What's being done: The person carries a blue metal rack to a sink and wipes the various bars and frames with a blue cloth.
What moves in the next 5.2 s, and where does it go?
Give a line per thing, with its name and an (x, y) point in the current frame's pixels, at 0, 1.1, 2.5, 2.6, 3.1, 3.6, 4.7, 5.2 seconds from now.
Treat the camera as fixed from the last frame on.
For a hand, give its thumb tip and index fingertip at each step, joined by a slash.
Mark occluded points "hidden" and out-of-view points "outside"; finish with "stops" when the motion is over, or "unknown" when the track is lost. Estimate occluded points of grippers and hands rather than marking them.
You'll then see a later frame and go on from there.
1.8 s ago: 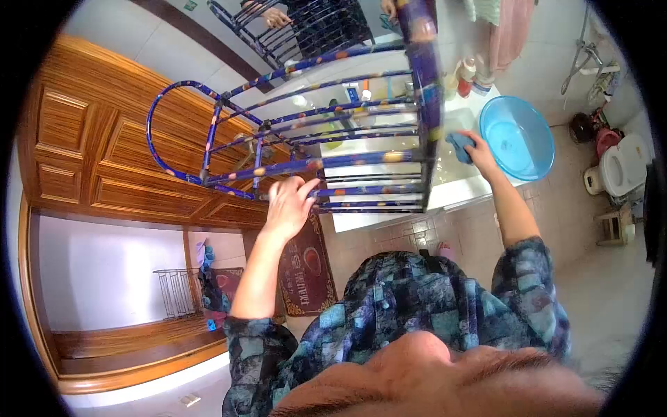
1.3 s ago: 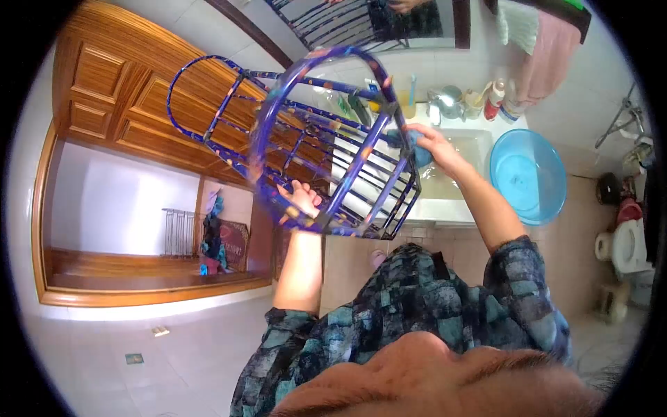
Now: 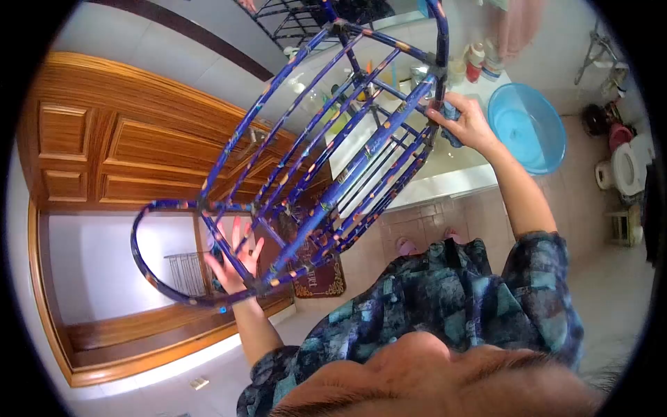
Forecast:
blue patterned metal rack: (323, 167) (321, 118) (335, 111) (330, 115) (327, 127) (340, 124) (350, 121) (361, 117)
blue cloth: (449, 120) (382, 63) (431, 119) (429, 98) (427, 133) hidden hidden hidden
left hand: (204, 257)/(221, 222) (363, 120)/(361, 103) (376, 128)/(380, 105) (376, 131)/(379, 110) (393, 114)/(387, 101) (402, 129)/(397, 113) (409, 109)/(406, 99) (415, 106)/(413, 96)
right hand: (430, 114)/(435, 106) (378, 64)/(376, 53) (432, 112)/(428, 108) (418, 90)/(415, 86) (427, 127)/(423, 119) (425, 113)/(423, 105) (456, 131)/(452, 123) (427, 137)/(419, 128)

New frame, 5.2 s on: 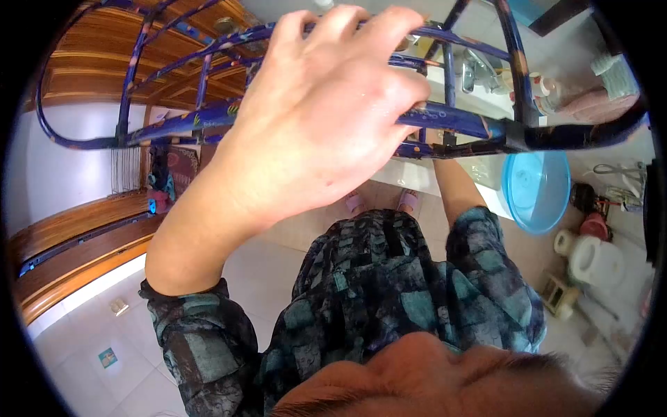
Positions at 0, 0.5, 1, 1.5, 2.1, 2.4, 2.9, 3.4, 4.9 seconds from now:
blue patterned metal rack: (318, 78) (302, 74) (312, 86) (294, 75) (287, 74) stops
blue cloth: hidden (443, 153) (478, 149) (454, 139) (431, 144) (432, 148) (427, 148) (437, 143) (467, 146)
left hand: (392, 117)/(399, 98) (414, 82)/(412, 57) (421, 75)/(433, 39) (261, 109)/(274, 96) (246, 200)/(229, 208) (389, 232)/(390, 218) (420, 130)/(430, 140) (417, 127)/(417, 137) (454, 118)/(460, 128)
right hand: (410, 120)/(406, 107) (446, 141)/(444, 138) (502, 150)/(492, 135) (451, 135)/(453, 130) (451, 147)/(455, 140) (446, 140)/(452, 135) (429, 153)/(426, 147) (462, 133)/(466, 138) (492, 164)/(491, 145)

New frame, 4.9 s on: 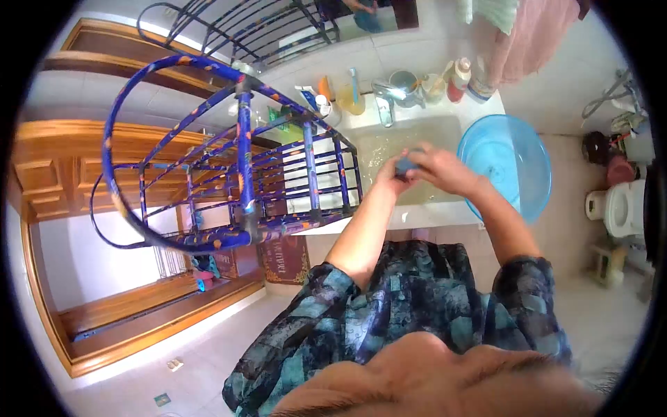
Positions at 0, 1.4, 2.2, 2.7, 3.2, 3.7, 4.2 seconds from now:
blue cloth: (405, 167) (392, 126) (451, 185) (328, 311) (197, 317) (117, 219) (128, 139)
left hand: (397, 146)/(408, 151) (421, 154)/(415, 149) (417, 177)/(423, 152) (239, 358)/(245, 326) (232, 390)/(221, 369) (102, 233)/(105, 212) (102, 228)/(116, 222)
right hand: (412, 175)/(407, 159) (385, 126)/(396, 127) (449, 188)/(448, 160) (453, 269)/(449, 214) (214, 321)/(202, 295) (128, 246)/(125, 234) (133, 161)/(128, 138)

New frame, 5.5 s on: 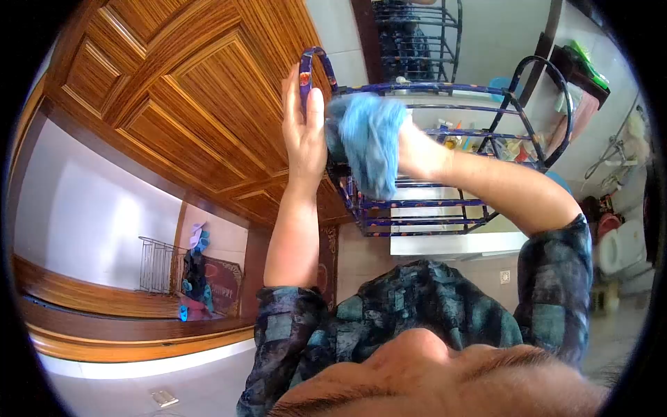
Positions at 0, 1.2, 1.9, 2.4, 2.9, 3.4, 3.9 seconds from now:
blue patterned metal rack: (422, 156) (433, 154) (438, 153) (455, 162) (465, 164) (495, 163) (476, 165)
blue cloth: (367, 138) (500, 152) (383, 111) (502, 105) hidden (554, 119) (593, 121)
left hand: (318, 91)/(309, 66) (336, 95)/(325, 73) (340, 92)/(330, 69) (358, 94)/(348, 69) (346, 97)/(324, 75) (520, 100)/(515, 77) (511, 113)/(511, 106)
right hand: (354, 144)/(338, 121) (493, 169)/(490, 155) (381, 115)/(378, 107) (511, 99)/(514, 101) unknown

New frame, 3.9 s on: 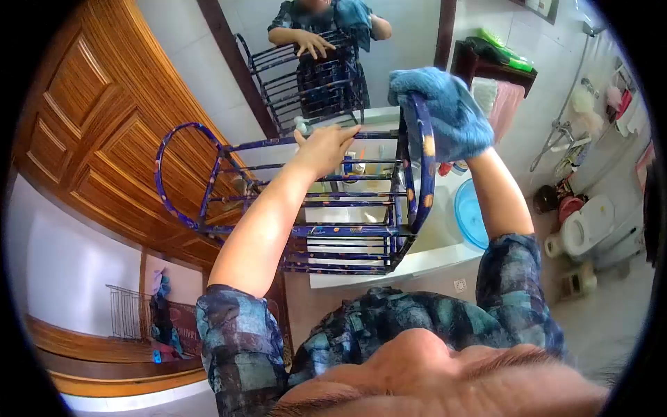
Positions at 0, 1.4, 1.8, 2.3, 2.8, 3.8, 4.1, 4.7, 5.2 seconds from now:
blue patterned metal rack: (318, 203) (320, 190) (316, 190) (317, 190) (319, 189) (309, 191) (302, 193) (297, 200) (302, 196)
blue cloth: (443, 113) (427, 134) (440, 168) (427, 200) (390, 169) (422, 246) (313, 215) (331, 185) (265, 205)
left hand: (352, 139)/(359, 129) (339, 125)/(346, 117) (331, 125)/(340, 117) (340, 123)/(342, 116) (335, 122)/(340, 115) (181, 228)/(142, 236) (208, 231)/(216, 215) (221, 228)/(218, 219) (223, 224)/(223, 216)
right hand: (411, 107)/(399, 84) (414, 125)/(400, 117) (412, 166)/(405, 154) (398, 193)/(418, 149) (361, 158)/(359, 158) (403, 233)/(410, 218) (292, 211)/(293, 200) (318, 182)/(318, 177) (248, 212)/(251, 206)

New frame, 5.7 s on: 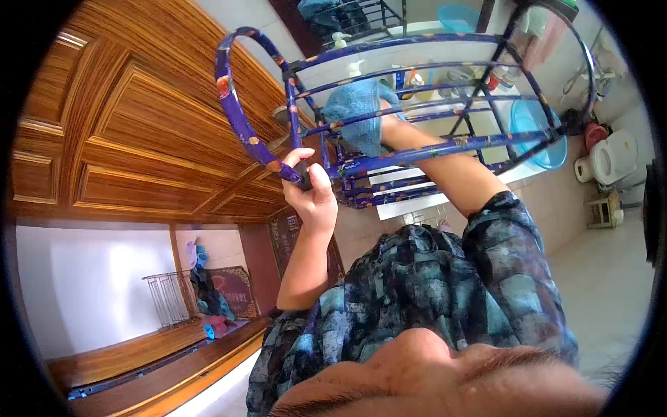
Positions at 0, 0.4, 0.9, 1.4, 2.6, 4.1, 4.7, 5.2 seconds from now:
blue patterned metal rack: (401, 115) (406, 117) (402, 117) (395, 122) (410, 132) (407, 127) (405, 127) (415, 130)
blue cloth: (359, 113) (354, 123) (352, 154) (374, 175) (527, 165) (373, 149) (358, 146) (370, 170)
left hand: (312, 164)/(303, 152) (310, 165)/(302, 152) (311, 165)/(307, 152) (332, 164)/(322, 155) (327, 166)/(322, 156) (335, 174)/(342, 161) (332, 178)/(339, 161) (327, 179)/(337, 163)
right hand: (342, 125)/(338, 119) (331, 135)/(329, 126) (331, 173)/(333, 164) (360, 194)/(344, 172) (514, 146)/(517, 146) (370, 143)/(364, 136) (355, 159)/(356, 147) (377, 183)/(376, 171)

